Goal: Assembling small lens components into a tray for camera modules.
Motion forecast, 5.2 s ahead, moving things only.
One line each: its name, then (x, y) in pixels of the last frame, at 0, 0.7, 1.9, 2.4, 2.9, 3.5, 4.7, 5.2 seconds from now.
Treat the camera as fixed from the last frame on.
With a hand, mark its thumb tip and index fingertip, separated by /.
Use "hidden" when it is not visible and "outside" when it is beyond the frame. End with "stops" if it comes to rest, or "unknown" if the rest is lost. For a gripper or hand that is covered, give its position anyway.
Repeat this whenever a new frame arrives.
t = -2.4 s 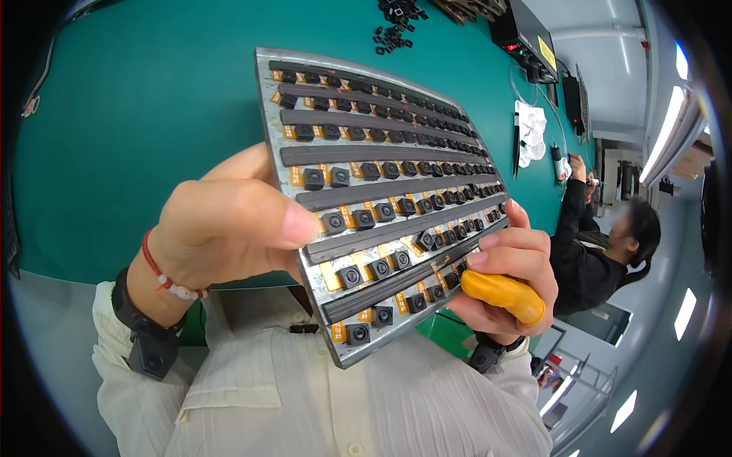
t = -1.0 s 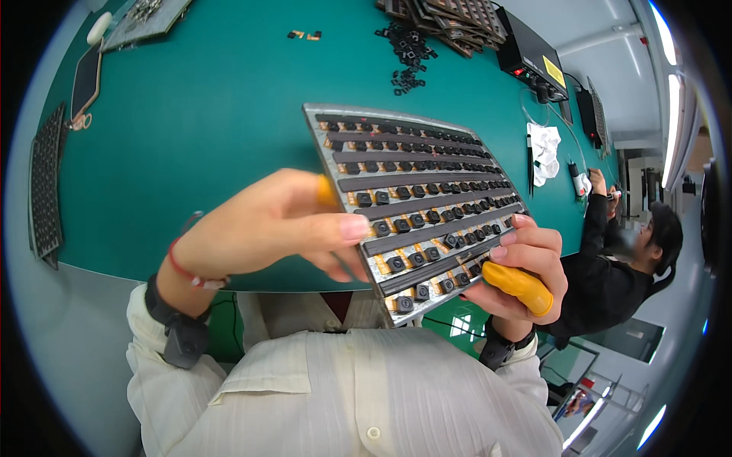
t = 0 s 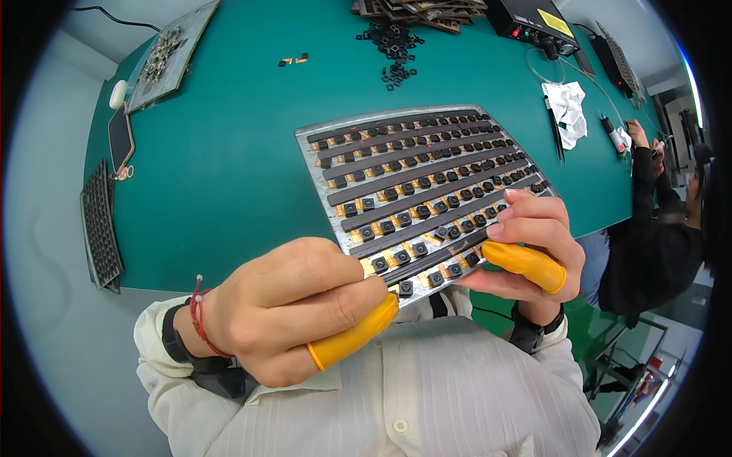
metal tray of black camera modules: (426, 197) (414, 202) (431, 196) (428, 201) (426, 197) (423, 197) (365, 78) (314, 28)
left hand: (362, 318)/(374, 305) (378, 316)/(391, 300) (320, 175)/(280, 105) (286, 114)/(355, 112) (315, 163)/(365, 136) (315, 168)/(365, 145) (240, 166)/(277, 112) (304, 173)/(306, 105)
right hand: (454, 274)/(480, 252) (464, 280)/(493, 249) (468, 273)/(517, 232) (469, 278)/(514, 233) (469, 288)/(505, 241) (574, 199)/(572, 179) (394, 242)/(402, 172) (477, 95)/(427, 77)

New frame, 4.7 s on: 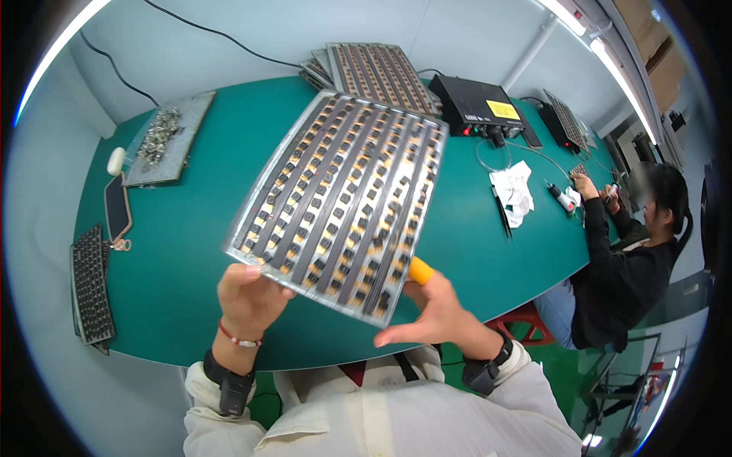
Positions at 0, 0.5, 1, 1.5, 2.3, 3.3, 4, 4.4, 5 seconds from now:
metal tray of black camera modules: (343, 200) (306, 159) (384, 264) (369, 290) (369, 296) (371, 298) (382, 293) (376, 298) (365, 295)
left hand: (245, 267)/(274, 224) (299, 278)/(297, 221) (252, 226)/(314, 230) (259, 300)/(305, 260) (252, 300)/(303, 262) (266, 306)/(319, 267) (289, 299)/(329, 264) (273, 304)/(323, 265) (248, 304)/(304, 266)
right hand: (369, 327)/(372, 276) (427, 213)/(390, 199) (475, 186)/(457, 192) (435, 205)/(419, 203) (433, 231)/(426, 210) (439, 231)/(429, 208) (442, 228)/(436, 206) (440, 231)/(433, 207) (434, 230)/(426, 208)

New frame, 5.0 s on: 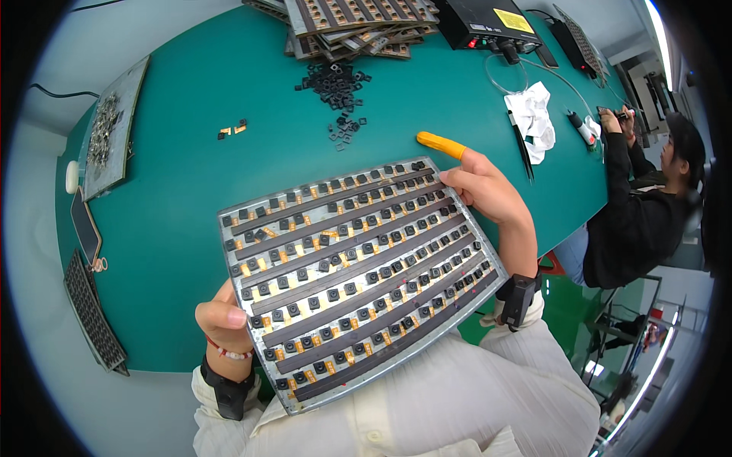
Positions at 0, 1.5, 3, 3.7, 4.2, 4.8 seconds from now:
metal tray of black camera modules: (360, 274) (363, 276) (352, 285) (351, 282) (337, 283) (346, 279)
left hand: (224, 318)/(281, 249) (224, 308)/(285, 247) (249, 312)/(297, 239) (249, 307)/(302, 236) (258, 304)/(309, 232) (236, 299)/(292, 232)
right hand: (441, 173)/(428, 143) (445, 168)/(433, 141) (420, 212)/(400, 211) (438, 206)/(402, 199) (428, 222)/(380, 219) (472, 215)/(439, 205)

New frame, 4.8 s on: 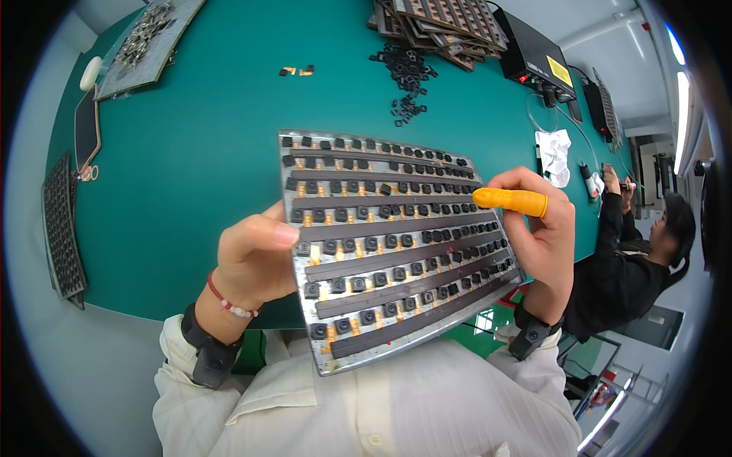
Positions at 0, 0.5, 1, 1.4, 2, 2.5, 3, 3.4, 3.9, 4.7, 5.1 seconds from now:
left hand: (270, 235)/(346, 182) (246, 222)/(324, 186) (228, 204)/(300, 184) (229, 204)/(306, 185) (242, 208)/(315, 196) (268, 214)/(342, 187) (275, 207)/(347, 187) (259, 208)/(331, 194) (245, 200)/(312, 192) (236, 190)/(299, 180) (228, 197)/(293, 178)
right hand: (509, 214)/(485, 197) (529, 228)/(518, 215) (509, 249)/(510, 221) (488, 293)/(510, 225) (463, 307)/(474, 234) (457, 309)/(471, 239) (463, 304)/(479, 238) (467, 305)/(488, 240) (481, 301)/(507, 238) (472, 283)/(476, 241) (475, 282)/(474, 250)

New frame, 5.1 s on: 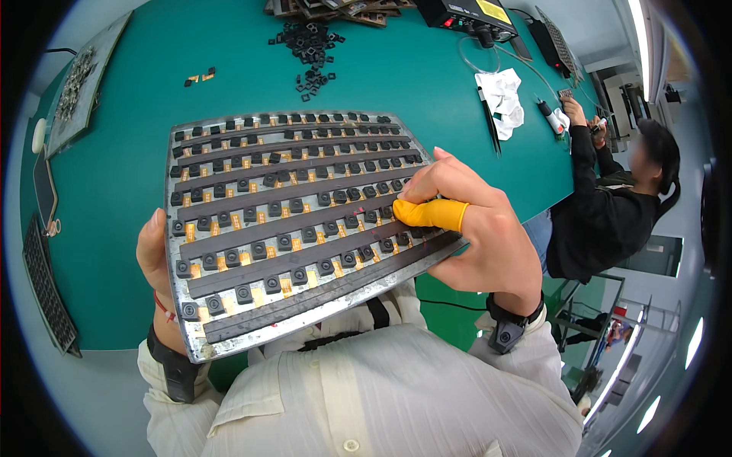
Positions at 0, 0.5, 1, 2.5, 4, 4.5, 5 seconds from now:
metal tray of black camera modules: (303, 217) (315, 216) (319, 213) (311, 215) (304, 217) (306, 212) (315, 204)
left hand: (149, 216)/(203, 182) (145, 219)/(199, 186) (138, 214)/(190, 190) (146, 211)/(197, 184) (155, 212)/(212, 186) (170, 217)/(232, 182) (203, 199)/(263, 176)
right hand: (422, 248)/(406, 213) (445, 241)/(433, 188) (460, 233)/(461, 187) (449, 243)/(448, 208) (428, 253)/(416, 234) (434, 253)/(423, 215) (387, 296)/(395, 217)

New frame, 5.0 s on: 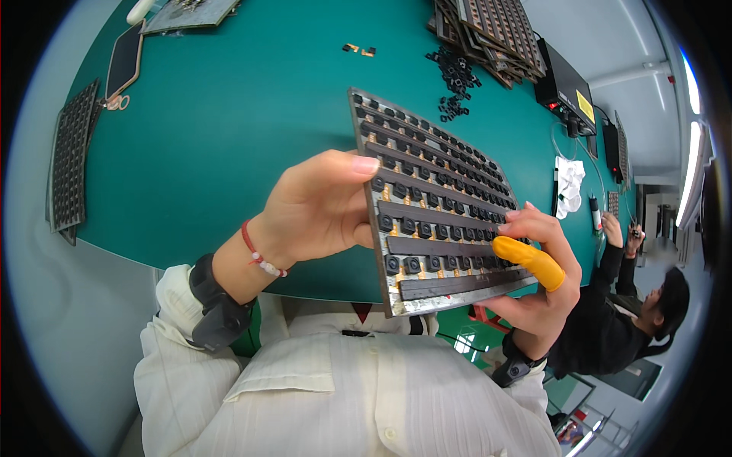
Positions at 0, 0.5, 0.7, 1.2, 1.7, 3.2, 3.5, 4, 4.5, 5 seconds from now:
metal tray of black camera modules: (440, 208) (448, 201) (411, 165) (68, 140) (62, 161) (72, 164) (66, 165) stops
left hand: (356, 156)/(414, 165) (376, 182)/(422, 185) (294, 160)/(351, 119) (25, 237)/(29, 195) (34, 231)/(38, 209) (53, 150)/(55, 155) (117, 82)/(122, 89) (128, 46)/(133, 51) outside (447, 5)/(429, 13)
right hand: (468, 302)/(501, 242) (594, 215)/(572, 198) (556, 201)/(536, 196) (538, 197)/(520, 200) (536, 197)/(522, 204) (532, 200)/(519, 208) (529, 202)/(516, 209) (528, 204)/(517, 210) (524, 208)/(517, 210) (521, 204)/(514, 206)

